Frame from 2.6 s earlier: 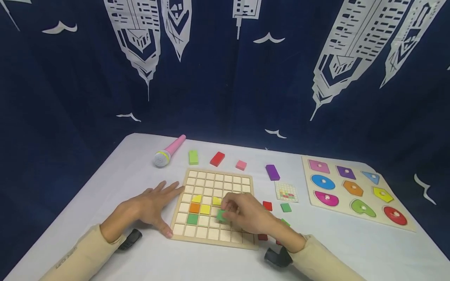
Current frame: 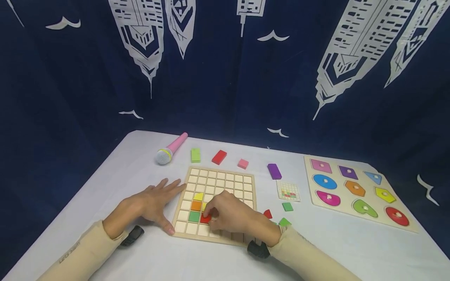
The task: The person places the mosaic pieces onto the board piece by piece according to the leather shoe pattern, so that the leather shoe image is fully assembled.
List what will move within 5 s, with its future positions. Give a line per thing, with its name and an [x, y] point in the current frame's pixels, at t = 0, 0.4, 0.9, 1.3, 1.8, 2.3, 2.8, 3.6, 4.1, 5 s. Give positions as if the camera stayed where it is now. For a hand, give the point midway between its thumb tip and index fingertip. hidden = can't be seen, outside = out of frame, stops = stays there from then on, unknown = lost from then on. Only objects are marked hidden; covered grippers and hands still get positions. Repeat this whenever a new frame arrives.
red square tile: [264, 233] [264, 233] [264, 233] [264, 233] [264, 233] [264, 230] [225, 226] [216, 219] stops
right hand: [212, 220] [216, 228] [236, 230] [269, 240] [273, 240] [267, 235] [230, 227] [220, 222] [225, 224] [285, 225]

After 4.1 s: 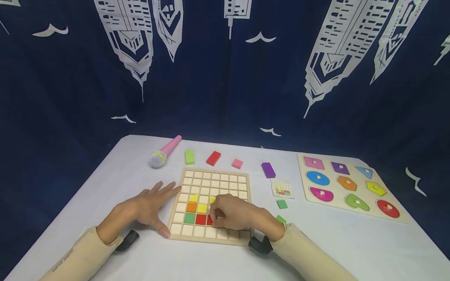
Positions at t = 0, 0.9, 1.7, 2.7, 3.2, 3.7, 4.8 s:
lime green square tile: [281, 219] [278, 220] [273, 213] [222, 222] stops
right hand: [220, 224] [279, 222] [278, 218] [228, 223] [228, 223] [255, 210] [283, 208]

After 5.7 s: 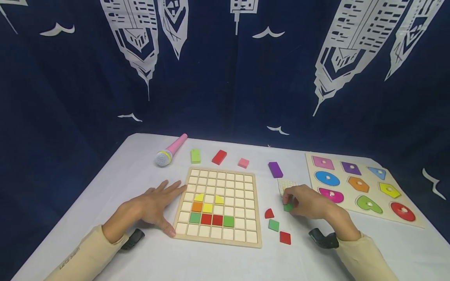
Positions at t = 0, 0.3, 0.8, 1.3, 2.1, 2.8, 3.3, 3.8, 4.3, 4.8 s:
green square tile: [274, 225] [274, 225] [274, 225] [274, 225] [274, 225] [274, 225] [274, 225] [273, 225] [273, 225] [252, 216]
green square tile: [288, 207] [282, 205] [262, 210] [242, 222] stops
right hand: [291, 211] [286, 207] [266, 213] [248, 225] [246, 229] [263, 221] [278, 224] [280, 231] [279, 229] [259, 220]

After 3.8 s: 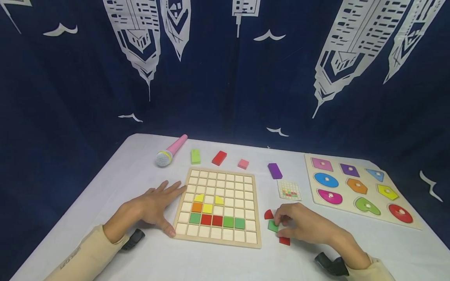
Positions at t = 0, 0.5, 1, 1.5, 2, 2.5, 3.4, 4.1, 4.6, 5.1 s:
green square tile: [273, 226] [272, 225] [252, 216] [221, 211] stops
red square tile: [285, 240] [285, 240] [285, 240] [285, 240] [285, 240] [285, 240] [285, 240] [283, 236] [253, 220] [229, 213]
right hand: [280, 231] [279, 230] [259, 220] [228, 214] [225, 213] [249, 223] [286, 240] [284, 240] [257, 224] [235, 217]

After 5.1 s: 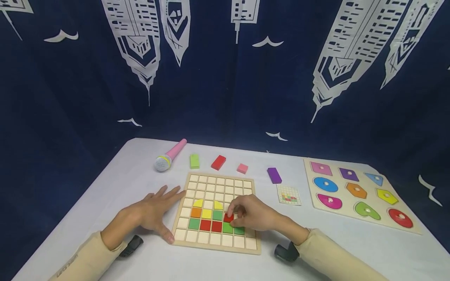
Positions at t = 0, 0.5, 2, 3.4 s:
red quarter-circle tile: hidden hidden [252, 213] [238, 217]
right hand: [235, 222] [235, 220] [257, 212] [245, 221]

